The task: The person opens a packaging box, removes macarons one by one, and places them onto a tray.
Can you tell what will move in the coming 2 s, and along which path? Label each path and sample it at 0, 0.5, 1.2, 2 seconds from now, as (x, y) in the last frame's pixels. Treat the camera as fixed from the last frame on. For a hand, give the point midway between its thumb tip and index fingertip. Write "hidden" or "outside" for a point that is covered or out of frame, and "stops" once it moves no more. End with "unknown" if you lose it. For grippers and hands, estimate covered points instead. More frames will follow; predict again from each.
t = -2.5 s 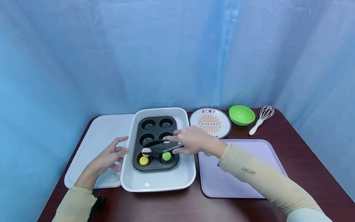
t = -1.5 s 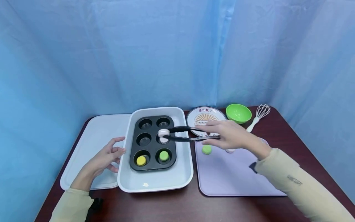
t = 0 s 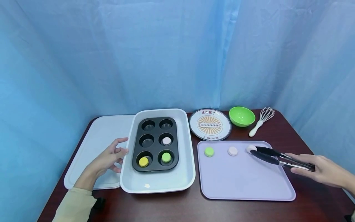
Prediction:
black kitchen tongs: (281, 158) (280, 156) (272, 149) hidden
right hand: (290, 161) (291, 159) (281, 152) unknown

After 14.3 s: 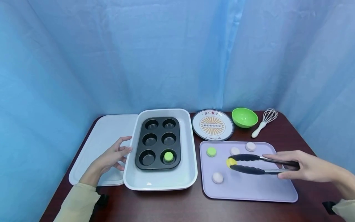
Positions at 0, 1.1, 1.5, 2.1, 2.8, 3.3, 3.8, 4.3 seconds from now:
black kitchen tongs: (263, 165) (273, 177) (268, 170) (220, 147) (189, 150) (182, 151) stops
yellow macaron: (231, 162) (241, 176) stops
right hand: (274, 165) (282, 176) (278, 169) (232, 148) (197, 150) (192, 152) (191, 154) (189, 151)

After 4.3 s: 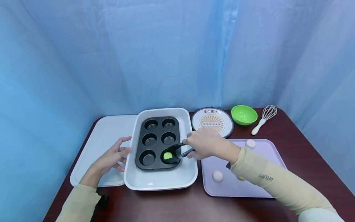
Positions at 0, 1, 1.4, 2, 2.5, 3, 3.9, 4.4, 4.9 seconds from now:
black kitchen tongs: (180, 151) (203, 146) (223, 144) (262, 147) (281, 161) (290, 170) (291, 171) (294, 142) (297, 141)
green macaron: (168, 156) (178, 151) (195, 148) (228, 145) (247, 160) (259, 172) stops
right hand: (189, 150) (214, 145) (235, 144) (273, 150) (292, 160) (298, 167) (300, 167) (305, 142) (306, 141)

